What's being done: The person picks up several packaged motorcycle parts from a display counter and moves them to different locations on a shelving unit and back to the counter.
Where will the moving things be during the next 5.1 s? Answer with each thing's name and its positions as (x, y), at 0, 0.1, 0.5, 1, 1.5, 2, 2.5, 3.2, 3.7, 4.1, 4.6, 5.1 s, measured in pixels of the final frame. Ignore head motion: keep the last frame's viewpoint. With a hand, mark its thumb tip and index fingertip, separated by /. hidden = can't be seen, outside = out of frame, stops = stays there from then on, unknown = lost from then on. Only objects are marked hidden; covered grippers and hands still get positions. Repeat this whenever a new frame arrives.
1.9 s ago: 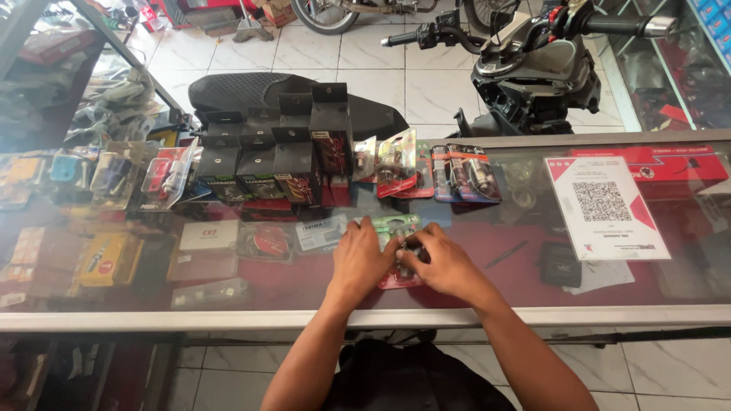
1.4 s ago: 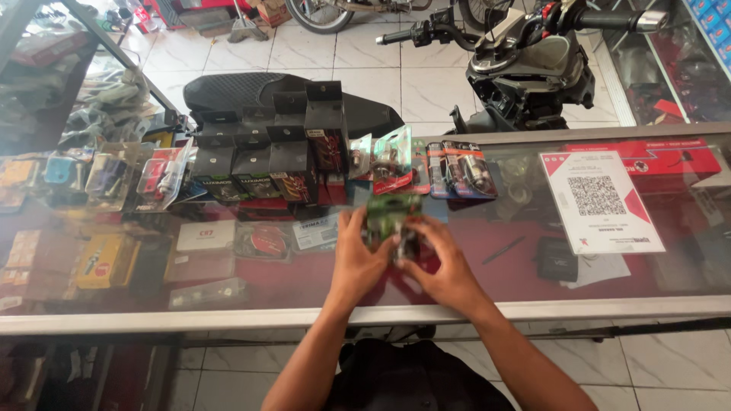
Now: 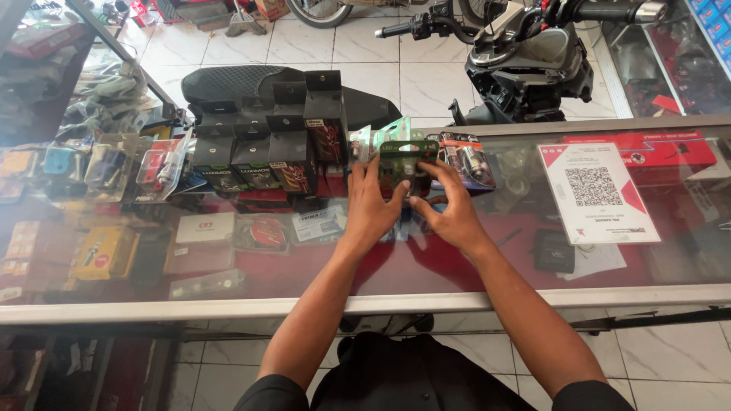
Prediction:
stack of orange-striped bulb packs: (466, 161) (466, 161) (466, 161) (454, 162) (452, 157) (445, 158) (445, 156) (440, 175) (440, 175) (440, 175) hidden hidden
left hand: (405, 185)/(379, 153) (405, 185)/(377, 152) (406, 187)/(373, 152) (411, 197)/(402, 179) (403, 209)/(406, 200) (423, 208)/(425, 194) (450, 205)/(449, 188) (528, 296)/(542, 267) (565, 410)/(590, 394) outside outside outside
right hand: (411, 201)/(419, 164) (410, 202)/(419, 164) (411, 202)/(420, 163) (466, 161)/(489, 149) (461, 157)/(473, 159) (442, 155)/(467, 149) (458, 169)/(474, 156) (546, 306)/(566, 286) outside outside outside outside

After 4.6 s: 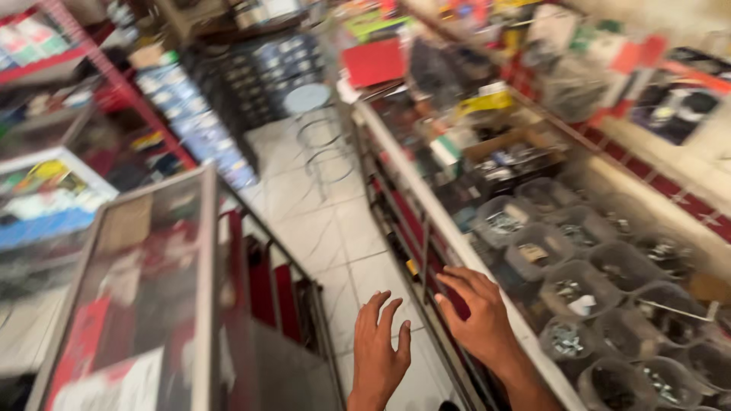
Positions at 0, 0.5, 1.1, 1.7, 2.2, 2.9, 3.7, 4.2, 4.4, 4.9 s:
black and orange LED bulb pack: (674, 97) (674, 97) (674, 97) (674, 97) (678, 74) (681, 85) (638, 141) (533, 180) (503, 216) (392, 267)
left hand: (406, 324)/(399, 300) (483, 269)/(486, 241) (512, 233)/(520, 211) (653, 93)/(676, 64) (676, 88)/(682, 78) (677, 88)/(677, 62) (676, 98)/(666, 85) (513, 166)/(527, 164) (487, 212)/(489, 226) (381, 273)/(393, 281)
right hand: (440, 297)/(440, 275) (497, 258)/(502, 238) (541, 242)/(553, 226) (648, 152)/outside (669, 136)/outside (677, 128)/(689, 118) (646, 169)/(654, 160) (539, 203)/(553, 190) (512, 232)/(520, 219) (409, 280)/(405, 260)

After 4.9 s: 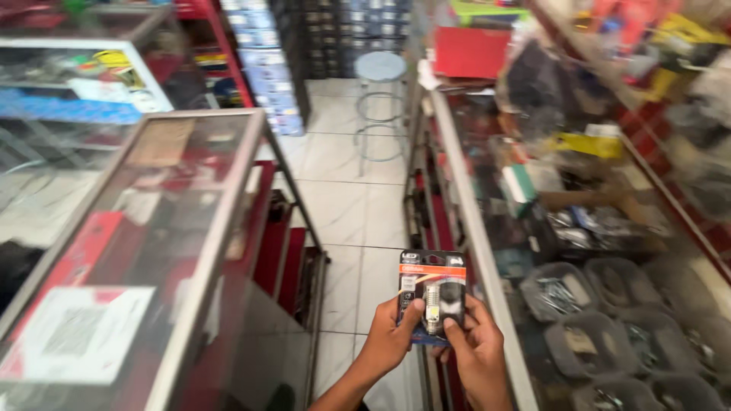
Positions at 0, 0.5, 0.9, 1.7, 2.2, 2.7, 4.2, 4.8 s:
black and orange LED bulb pack: (432, 297) (290, 321) (149, 402) outside outside outside outside outside
left hand: (420, 301)/(427, 313) (285, 342)/(297, 337) outside outside outside outside outside outside
right hand: (446, 322)/(449, 296) (317, 338)/(316, 307) (194, 407)/(191, 372) outside outside outside outside outside

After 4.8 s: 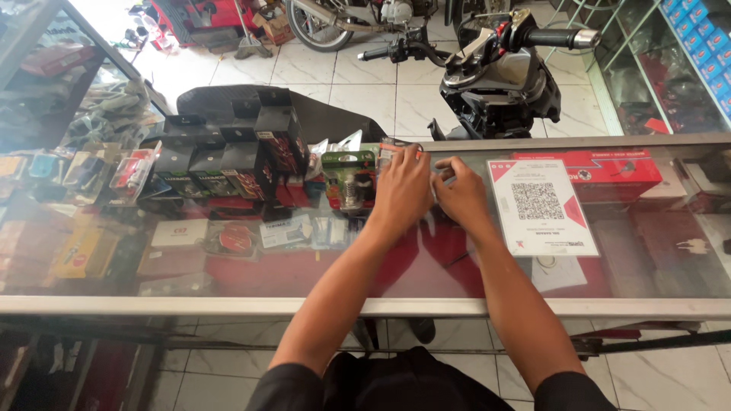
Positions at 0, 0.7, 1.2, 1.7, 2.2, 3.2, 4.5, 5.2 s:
left hand: (427, 179)/(424, 156) (405, 254)/(407, 229) (489, 344)/(505, 321) outside outside outside unknown
right hand: (432, 174)/(441, 165) (428, 242)/(434, 222) (517, 358)/(534, 338) outside outside outside unknown

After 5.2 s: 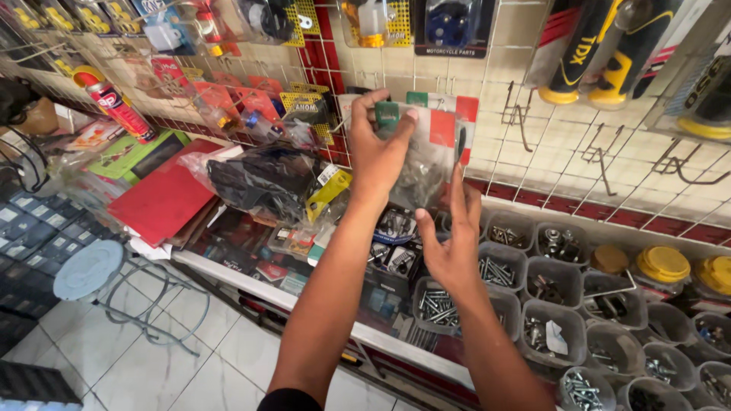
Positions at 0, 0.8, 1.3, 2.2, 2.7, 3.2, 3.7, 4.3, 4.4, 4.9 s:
tricolor-header parts bag marked HP: (416, 155) (300, 272) outside outside hidden hidden hidden hidden hidden hidden
left hand: (412, 115)/(388, 93) (306, 303)/(276, 260) outside outside unknown
right hand: (420, 211)/(458, 166) (329, 304)/(340, 248) outside/(191, 383) outside unknown

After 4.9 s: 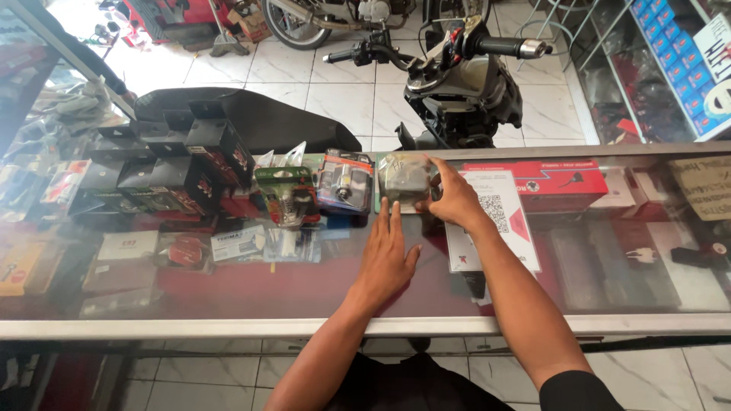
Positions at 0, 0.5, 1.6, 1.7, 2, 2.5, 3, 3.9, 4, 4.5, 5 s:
left hand: (419, 250)/(393, 203) (417, 250)/(393, 206) (452, 302)/(449, 251) (475, 327)/(473, 272) (527, 402)/(548, 362) outside outside unknown
right hand: (417, 210)/(429, 155) (418, 213)/(432, 157) (491, 368)/(519, 344) (506, 389)/(539, 366) outside outside outside unknown

